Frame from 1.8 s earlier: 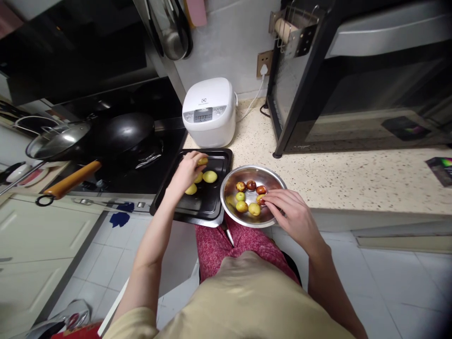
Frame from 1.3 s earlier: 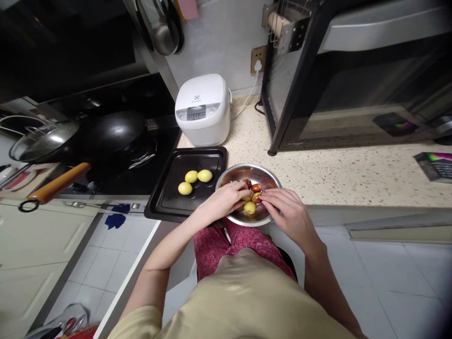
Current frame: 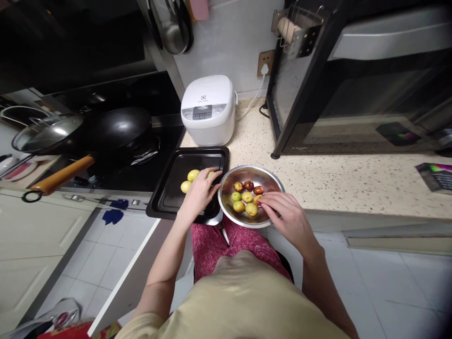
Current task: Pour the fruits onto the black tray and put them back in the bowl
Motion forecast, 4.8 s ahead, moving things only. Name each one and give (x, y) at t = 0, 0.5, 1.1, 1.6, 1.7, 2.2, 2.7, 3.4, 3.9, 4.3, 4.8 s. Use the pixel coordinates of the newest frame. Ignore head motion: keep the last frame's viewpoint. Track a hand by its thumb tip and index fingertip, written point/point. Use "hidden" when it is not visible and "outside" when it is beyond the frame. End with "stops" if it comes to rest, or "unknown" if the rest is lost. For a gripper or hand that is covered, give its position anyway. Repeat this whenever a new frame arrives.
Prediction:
large yellow oval fruit: (209, 175) (209, 175) (243, 186) stops
large yellow round fruit: (186, 186) (186, 186) (186, 186) (186, 186) (186, 186) (186, 186) (189, 188) (239, 209) (263, 194) (259, 195) (258, 197)
left hand: (220, 184)/(224, 173) (208, 179)/(213, 170) (245, 193)/(248, 180) (248, 195)/(250, 179) (248, 194)/(250, 178) (214, 183)/(211, 169) (194, 191)/(188, 182) (253, 220)/(243, 200) (229, 203)/(230, 191) (228, 203)/(230, 191) (201, 183)/(198, 167)
right hand: (264, 205)/(256, 203) (265, 206)/(256, 204) (264, 206)/(256, 204) (263, 207)/(256, 205) (262, 206)/(255, 204) (259, 206)/(253, 204) (257, 206)/(250, 205) (246, 217)/(237, 201) (262, 199)/(264, 186) (258, 201)/(260, 188) (256, 203)/(259, 188)

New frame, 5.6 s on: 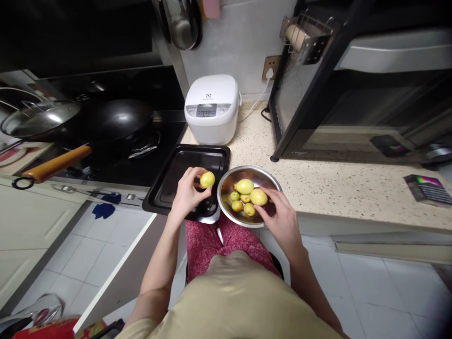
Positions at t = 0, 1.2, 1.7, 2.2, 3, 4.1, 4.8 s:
stainless steel bowl: (250, 196) (250, 196) (250, 196) (250, 196) (250, 196) (250, 197) (228, 172)
large yellow oval fruit: (244, 186) (244, 186) (244, 186) (244, 186) (244, 186) (246, 185) (221, 168)
large yellow round fruit: (258, 197) (259, 197) (259, 195) (258, 195) (258, 196) (260, 196) (240, 182)
large yellow oval fruit: (207, 180) (245, 206) (245, 202) (244, 201) (243, 202) (245, 202) (220, 188)
left hand: (211, 187)/(210, 177) (246, 216)/(244, 201) (248, 212)/(244, 198) (246, 211)/(244, 198) (220, 196)/(224, 188) (223, 200)/(228, 192) (230, 197)/(220, 170)
right hand: (257, 203)/(259, 190) (257, 204)/(259, 191) (259, 202)/(260, 190) (258, 202)/(260, 189) (282, 199)/(284, 190) (272, 197)/(275, 192) (253, 169)/(249, 172)

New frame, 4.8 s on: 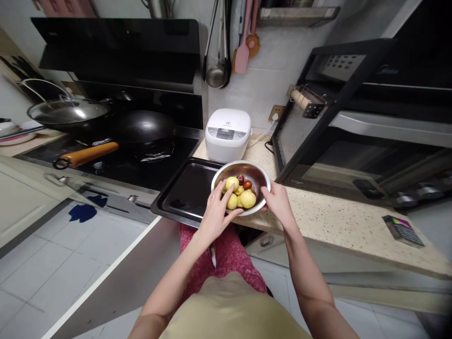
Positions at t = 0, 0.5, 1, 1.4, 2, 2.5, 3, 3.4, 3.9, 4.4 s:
stainless steel bowl: (241, 187) (214, 181) (216, 179) (219, 177) (223, 175) (229, 172) (256, 201) (258, 210) stops
large yellow oval fruit: (232, 184) (205, 181) (199, 187) (200, 187) (197, 183) (188, 183) stops
large yellow round fruit: (248, 199) (220, 191) (210, 193) (213, 194) (218, 197) stops
large yellow oval fruit: (232, 201) (208, 195) hidden hidden hidden hidden hidden hidden (207, 204) (207, 204)
small green jujube: hidden hidden hidden hidden (208, 202) (211, 204) (211, 204) (211, 204) (196, 196) (198, 195)
red-brown mottled jujube: hidden hidden (204, 179) (206, 181) (176, 184) stops
red-brown jujube: (247, 185) (218, 177) (219, 182) (223, 181) (223, 181) (202, 184) stops
dark red jujube: (241, 179) (213, 173) (216, 176) (220, 176) (214, 176) (186, 172) stops
left hand: (241, 210)/(235, 184) (221, 198)/(207, 176) (219, 198)/(200, 177) (217, 200)/(201, 179) (219, 206)/(208, 179) (219, 204)/(212, 183) (217, 208)/(219, 191) (215, 211)/(219, 190) (194, 209)/(200, 194) (199, 199)/(202, 193)
right hand: (262, 189)/(258, 191) (230, 174)/(225, 173) (229, 169)/(227, 170) (232, 165)/(231, 166) (232, 160)/(232, 163) (239, 159)/(238, 156) (277, 197)/(273, 194) (277, 206)/(273, 205) (278, 204)/(277, 203) (285, 208)/(282, 201)

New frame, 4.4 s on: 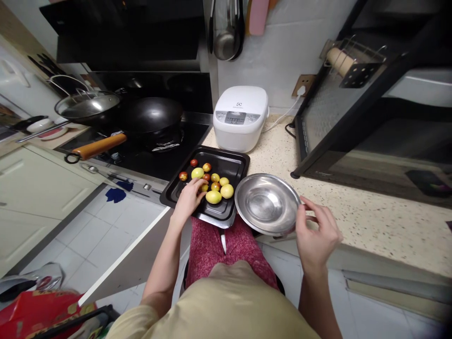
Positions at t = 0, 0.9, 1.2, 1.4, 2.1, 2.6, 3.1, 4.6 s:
small green jujube: (204, 187) (272, 200) (270, 200) (267, 198) stops
yellow-brown mottled jujube: (207, 167) (207, 167) (207, 167) (207, 167) (206, 167) (212, 164) (259, 206) (273, 208)
left hand: (206, 191)/(209, 184) (255, 227)/(258, 212) (252, 226)/(258, 225) (254, 230)/(259, 232) (207, 173)/(211, 166) (212, 168)/(216, 163) (260, 214)/(266, 203) (221, 187)/(225, 183)
right hand: (302, 207)/(299, 198) (272, 204)/(267, 198) (273, 202)/(267, 197) (271, 202)/(266, 194) (272, 204)/(269, 197) (285, 207)/(278, 201) (263, 213)/(264, 200) (273, 209)/(272, 203)

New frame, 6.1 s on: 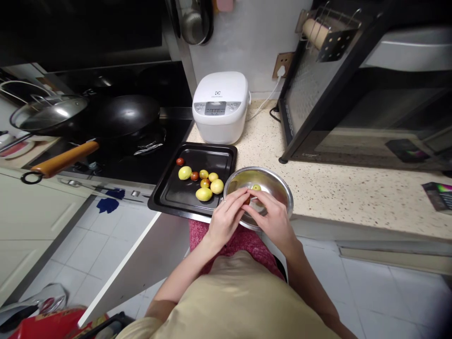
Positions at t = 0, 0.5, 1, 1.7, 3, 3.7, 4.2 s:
red-brown mottled jujube: (249, 198) (250, 189) (245, 192) (248, 189) stops
red-brown jujube: (194, 176) (194, 176) (194, 176) (194, 176) (216, 183) (249, 198) (244, 200)
left hand: (245, 208)/(253, 195) (242, 205)/(247, 189) (240, 205)/(245, 198) (236, 204)/(240, 195) (216, 187)/(219, 175) (243, 208)/(245, 196) (238, 206)/(241, 197)
right hand: (244, 203)/(243, 193) (249, 194)/(247, 189) (247, 196)/(241, 193) (253, 191)/(244, 186) (259, 196)/(253, 194) (247, 203)/(244, 196) (246, 204)/(240, 200)

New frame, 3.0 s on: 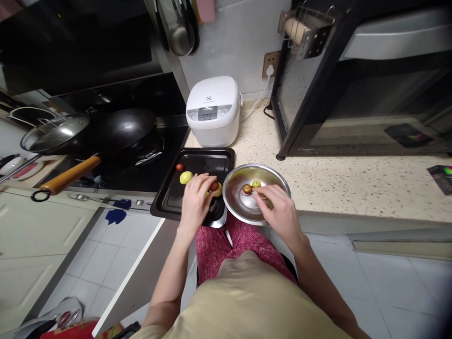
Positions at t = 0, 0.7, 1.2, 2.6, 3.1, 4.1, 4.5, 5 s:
red-brown jujube: (213, 186) (247, 198) (243, 201) stops
dark red jujube: (179, 167) (179, 167) (179, 167) (180, 167) (246, 194) (249, 204) (251, 205) (253, 203)
left hand: (214, 190)/(216, 178) (242, 208)/(244, 196) (237, 207)/(239, 198) (182, 171)/(185, 166) (250, 201)/(253, 193) (249, 206)/(251, 206) (252, 209)/(252, 207) (227, 189)/(236, 187)
right hand: (256, 195)/(251, 194) (246, 203)/(243, 197) (246, 204)/(240, 201) (260, 197)/(257, 197) (272, 196)/(267, 196) (271, 197)/(265, 198) stops

